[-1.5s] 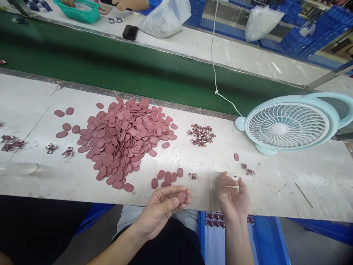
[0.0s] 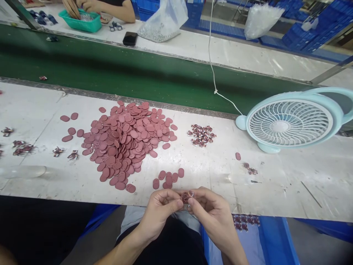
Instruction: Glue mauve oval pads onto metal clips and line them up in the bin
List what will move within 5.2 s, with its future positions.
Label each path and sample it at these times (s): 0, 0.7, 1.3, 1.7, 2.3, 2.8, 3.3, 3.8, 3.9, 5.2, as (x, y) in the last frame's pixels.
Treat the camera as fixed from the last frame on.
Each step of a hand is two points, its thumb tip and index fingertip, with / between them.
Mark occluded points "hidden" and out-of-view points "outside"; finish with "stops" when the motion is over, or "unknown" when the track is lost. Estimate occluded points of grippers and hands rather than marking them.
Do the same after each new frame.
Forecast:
clear glue bottle: (223, 178) (223, 178) (223, 178) (223, 178) (223, 178) (223, 178) (223, 178) hidden hidden (204, 193)
mauve oval pad: (185, 198) (188, 197) (242, 212) (262, 235) (253, 230) hidden hidden hidden hidden hidden
metal clip: (189, 197) (193, 196) (248, 215) (265, 237) (255, 231) hidden hidden hidden hidden hidden
mauve oval pad: hidden hidden hidden hidden (179, 188) (171, 186) (164, 182) (167, 182) (169, 185) hidden
bunch of metal clips: hidden hidden hidden hidden hidden hidden (199, 141) (204, 171) stops
left hand: (184, 200)/(181, 205) (186, 200)/(185, 205) (180, 191)/(185, 184) (175, 185)/(178, 179) (178, 189)/(175, 183) (168, 186)/(170, 180) (152, 183)/(159, 180) (165, 183)/(165, 178) (170, 185)/(167, 183) (193, 207)/(202, 217)
right hand: (189, 199)/(185, 195) (193, 201)/(189, 194) (248, 218)/(248, 213) (267, 234)/(267, 234) (251, 226)/(254, 225) (272, 228)/(272, 222) (195, 149)/(194, 141) (228, 187)/(222, 182) (249, 187)/(237, 176) (207, 191)/(192, 190)

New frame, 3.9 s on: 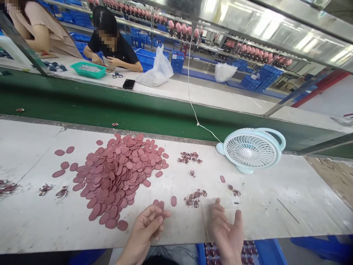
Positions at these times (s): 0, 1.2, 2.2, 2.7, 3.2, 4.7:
clear glue bottle: hidden (197, 221) (215, 243) (219, 244) (217, 245) hidden
mauve oval pad: (164, 215) hidden (181, 230) (180, 229) (179, 227) (163, 215)
metal clip: (115, 125) (115, 125) (115, 125) (115, 125) (115, 125) (180, 134)
left hand: (164, 215)/(162, 213) (187, 236)/(195, 246) (181, 235)/(182, 220) (180, 234)/(181, 220) (178, 231)/(179, 218) (162, 217)/(163, 207)
right hand: (233, 209)/(223, 200) (197, 216)/(184, 218) (195, 232)/(200, 220) (200, 236)/(201, 222) (195, 236)/(200, 221) (179, 134)/(181, 135)

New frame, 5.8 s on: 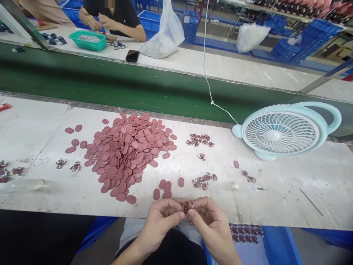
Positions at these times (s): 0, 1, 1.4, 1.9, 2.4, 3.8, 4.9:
clear glue bottle: (241, 187) (241, 187) (241, 187) (241, 187) (241, 187) (224, 209) (228, 226)
mauve oval pad: (186, 208) (187, 202) (237, 227) (271, 249) hidden hidden hidden
metal clip: (190, 206) (191, 200) (246, 226) (277, 250) hidden hidden hidden
mauve oval pad: hidden hidden hidden (175, 190) (169, 196) (189, 213) (191, 214)
left hand: (185, 214)/(184, 212) (182, 212)/(183, 209) (169, 196)/(174, 190) (174, 197)/(175, 188) (168, 196)/(169, 189) (192, 222)/(190, 202) (190, 214)/(195, 205)
right hand: (190, 209)/(191, 209) (193, 204)/(190, 204) (249, 230)/(245, 227) (281, 246)/(278, 246) unknown

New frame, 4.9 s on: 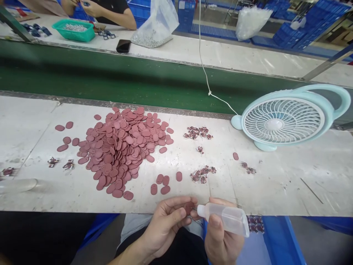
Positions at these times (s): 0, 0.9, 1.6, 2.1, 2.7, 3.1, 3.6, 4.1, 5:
clear glue bottle: (226, 219) (230, 224) hidden hidden (244, 181) stops
mauve oval pad: (189, 208) (190, 208) (172, 196) (172, 199) (187, 211) (188, 213) (190, 211) (194, 216) (238, 245)
metal clip: hidden hidden (213, 170) (218, 179) (198, 215) (194, 213) (195, 211) (199, 217) (241, 248)
left hand: (187, 209)/(192, 199) (188, 209)/(191, 201) (170, 197)/(172, 188) (171, 199)/(174, 191) (187, 219)/(187, 206) (187, 219)/(185, 218) (190, 220)/(189, 221) (194, 222)/(193, 225) (211, 249)/(212, 247)
right hand: (211, 214)/(213, 202) (213, 219)/(213, 205) (237, 184)/(228, 174) (218, 179)/(216, 177) (198, 223)/(195, 212) (194, 220)/(190, 212) (196, 220)/(193, 214) (200, 228)/(198, 220) (246, 258)/(242, 251)

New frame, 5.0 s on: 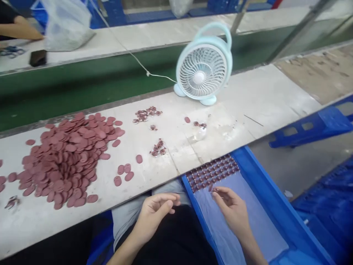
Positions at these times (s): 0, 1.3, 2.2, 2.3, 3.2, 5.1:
mauve oval pad: (211, 188) (194, 191) (194, 191) (194, 191) hidden hidden
metal clip: (213, 189) (194, 191) (194, 191) (194, 191) hidden hidden
mauve oval pad: (139, 158) (139, 158) (139, 158) (139, 158) (134, 157) (137, 170)
blue plastic bin: (243, 210) (252, 222) (229, 192) (224, 182) stops
left hand: (173, 200)/(177, 198) (182, 191)/(182, 191) (156, 203)/(161, 198) (144, 204)/(150, 198) (128, 158)/(134, 154) (125, 167)/(134, 162)
right hand: (212, 193)/(211, 190) (196, 212)/(194, 197) (188, 201)/(187, 188) (193, 196)/(192, 188) (191, 130)/(182, 131) unknown

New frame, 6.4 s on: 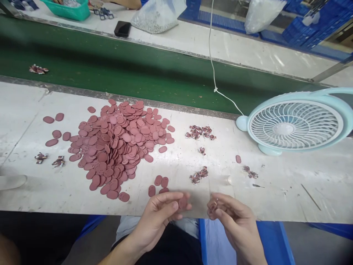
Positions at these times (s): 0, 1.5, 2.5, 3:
mauve oval pad: (183, 201) (188, 208) (208, 226) (211, 224)
metal clip: (213, 208) (193, 207) (207, 223) (210, 221)
mauve oval pad: hidden (154, 192) (165, 195) (161, 188)
left hand: (180, 202)/(184, 196) (186, 211)/(187, 213) (166, 187)/(163, 183) (158, 189)/(160, 180)
right hand: (214, 206)/(212, 196) (193, 214)/(192, 210) (206, 221)/(206, 219) (211, 221)/(212, 221)

